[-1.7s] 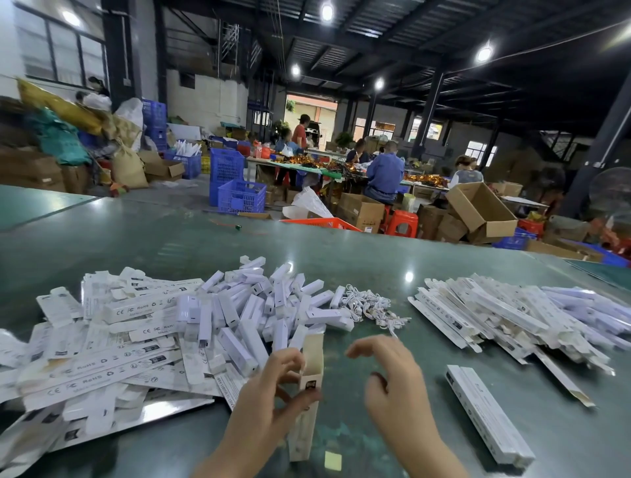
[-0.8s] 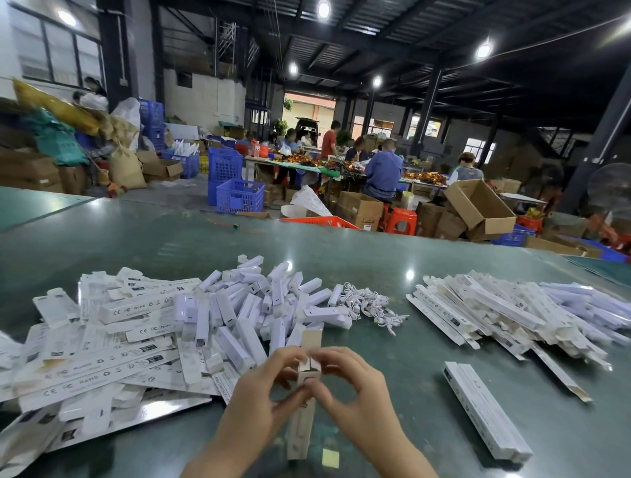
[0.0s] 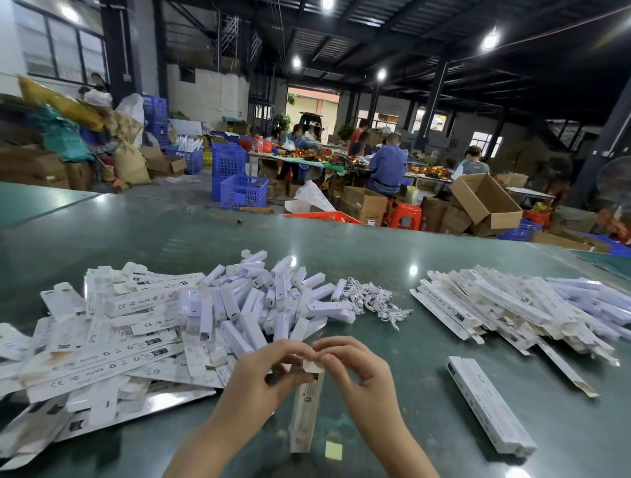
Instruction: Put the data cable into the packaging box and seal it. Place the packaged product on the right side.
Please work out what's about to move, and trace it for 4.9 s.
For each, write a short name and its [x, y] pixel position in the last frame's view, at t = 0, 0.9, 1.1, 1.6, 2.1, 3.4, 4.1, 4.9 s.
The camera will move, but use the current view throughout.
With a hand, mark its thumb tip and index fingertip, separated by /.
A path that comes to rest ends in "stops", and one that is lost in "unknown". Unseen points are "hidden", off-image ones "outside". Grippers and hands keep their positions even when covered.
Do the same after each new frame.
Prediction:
white printed packaging box: [307, 404] [310, 410] [310, 409] [310, 407] [310, 405] [398, 401] [473, 396] [472, 400]
left hand: [314, 376]/[315, 354] [314, 362]/[317, 355] [310, 367]/[318, 352] [311, 377]/[317, 351] [312, 377]/[317, 353] [273, 388]/[280, 361] [271, 395]/[287, 376] [238, 381]/[232, 358]
right hand: [319, 355]/[312, 358] [321, 355]/[315, 353] [319, 355]/[312, 355] [319, 355]/[314, 351] [317, 356]/[310, 353] [414, 390]/[405, 388] [456, 411]/[465, 396] [257, 338]/[250, 335]

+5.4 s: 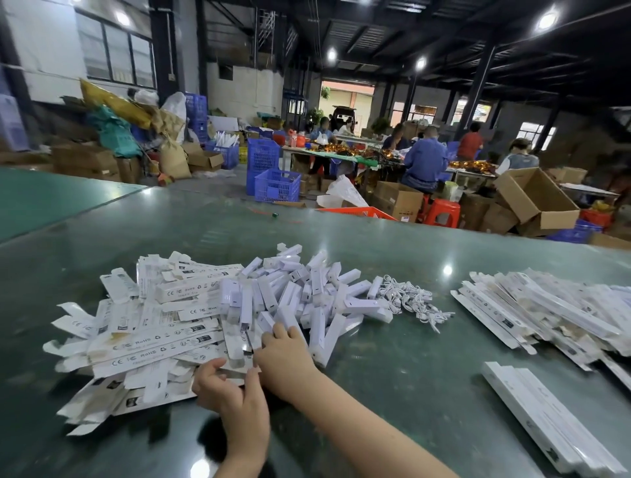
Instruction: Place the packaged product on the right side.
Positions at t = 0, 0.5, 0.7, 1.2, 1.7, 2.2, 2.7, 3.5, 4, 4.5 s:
white printed packaging box: [240, 369] [255, 358] [284, 375] [306, 375] [326, 378] [331, 371] [352, 400] [346, 418] [344, 415] [341, 425]
left hand: [256, 366]/[225, 361] [226, 352]/[215, 355] [250, 350]/[260, 347] [320, 354]/[313, 330] [351, 375]/[337, 350] [329, 359]/[336, 336] [353, 383]/[355, 317] [349, 381]/[358, 360] [347, 387]/[351, 346] [346, 387]/[348, 364]
right hand: [260, 364]/[263, 355] [273, 388]/[284, 387] [306, 423]/[313, 420] [322, 443]/[338, 420] [307, 420]/[315, 417] [326, 419]/[324, 406] [357, 366]/[364, 330] [366, 350]/[355, 339] [355, 353]/[346, 348] [361, 369]/[343, 361]

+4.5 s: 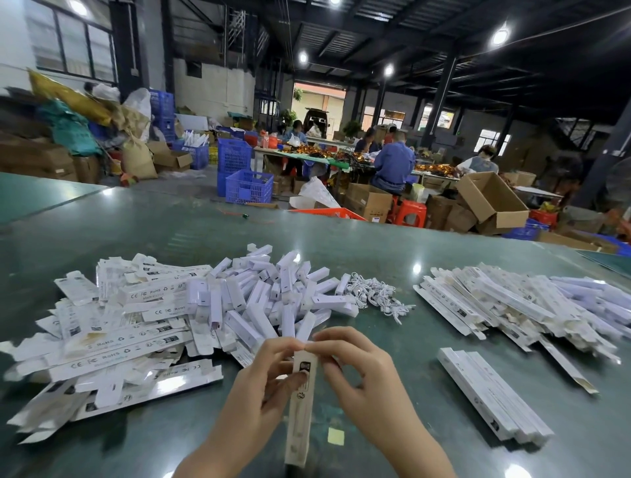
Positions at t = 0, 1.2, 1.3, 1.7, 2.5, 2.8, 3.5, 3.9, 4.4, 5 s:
white printed packaging box: [301, 407] [319, 368] [320, 371] [272, 375] [282, 376] [278, 382] [255, 385] [256, 385] [260, 387] [272, 395]
white plastic bar-shaped device: [330, 302] [330, 302] [330, 302] [330, 302] [325, 297] [336, 322] [336, 358] [340, 363] [341, 367] [318, 328]
left hand: [306, 373]/[307, 350] [316, 396]/[302, 328] [317, 388]/[307, 323] [288, 350]/[286, 357] [304, 368]/[298, 364] [301, 371]/[287, 357] [268, 356]/[249, 343] [271, 356]/[250, 344] [277, 360]/[262, 350] [280, 357]/[285, 370]
right hand: [319, 355]/[303, 349] [299, 376]/[308, 365] [303, 370]/[311, 362] [351, 324]/[348, 316] [324, 301]/[327, 272] [337, 331]/[336, 285] [347, 367]/[331, 327] [339, 349]/[333, 331] [337, 349]/[331, 340] [340, 315]/[345, 290]

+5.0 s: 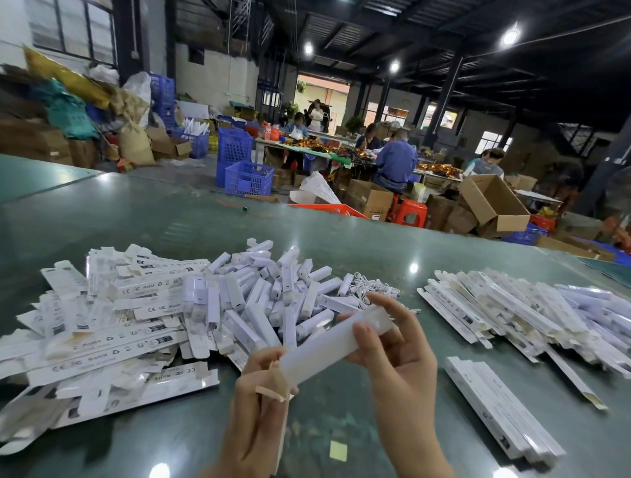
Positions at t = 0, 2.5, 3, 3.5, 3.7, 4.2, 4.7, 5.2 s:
white printed packaging box: [277, 416] hidden hidden [282, 392] [286, 400] [288, 399] [283, 412] [276, 414]
coiled white data cable: hidden [317, 346] [320, 346] [323, 347] [329, 338] [358, 356] [327, 371] [273, 363]
right hand: [358, 331]/[364, 301] [302, 353]/[306, 335] unknown

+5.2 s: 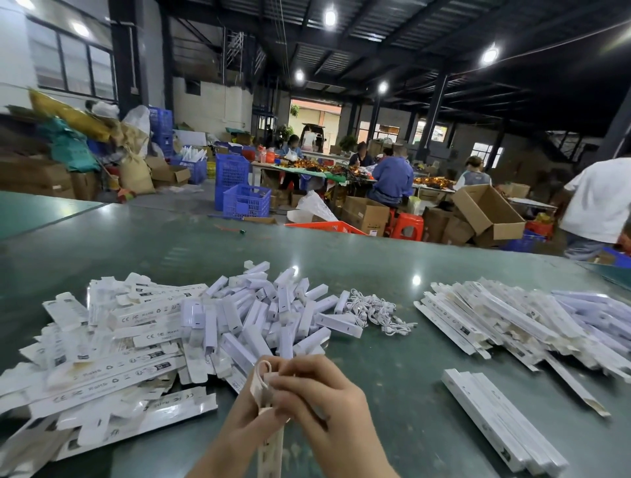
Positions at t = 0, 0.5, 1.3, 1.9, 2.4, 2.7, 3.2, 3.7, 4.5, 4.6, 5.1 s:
white printed packaging box: [270, 434] [275, 440] [277, 434] [273, 441] [273, 450] [276, 455] [275, 450] [270, 458] [268, 448] [266, 448] [271, 417]
left hand: [284, 416]/[287, 384] [292, 422]/[298, 398] [301, 400]/[292, 374] [288, 397]/[278, 374] [290, 403]/[287, 398] [288, 402]/[306, 395] [295, 389]/[308, 370] [280, 401]/[299, 394] [283, 396]/[302, 393] [279, 397]/[301, 391] [284, 366]/[305, 371]
right hand: [278, 388]/[269, 381] [283, 380]/[262, 391] [323, 407]/[277, 407] [315, 392]/[273, 363] [296, 411]/[288, 412] [284, 400]/[278, 372] [282, 371]/[274, 364] [272, 391]/[272, 394] [285, 392]/[285, 395] [280, 394]/[284, 397] [291, 368]/[274, 361]

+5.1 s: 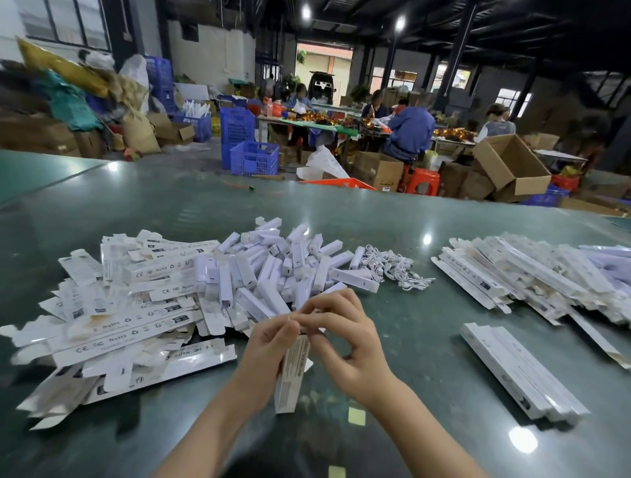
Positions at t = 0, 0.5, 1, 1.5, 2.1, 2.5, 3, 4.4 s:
left hand: [305, 319]/[326, 324] [304, 310]/[331, 317] [301, 310]/[328, 317] [288, 311]/[330, 329] [289, 310]/[324, 325] [290, 313]/[317, 326] [291, 322]/[311, 343] [292, 317]/[310, 340]
right hand: [311, 322]/[293, 314] [314, 319]/[295, 315] [310, 320]/[293, 315] [305, 314]/[295, 313] [303, 315]/[293, 314] [297, 321]/[286, 312] [314, 312]/[302, 326] [323, 306]/[309, 307]

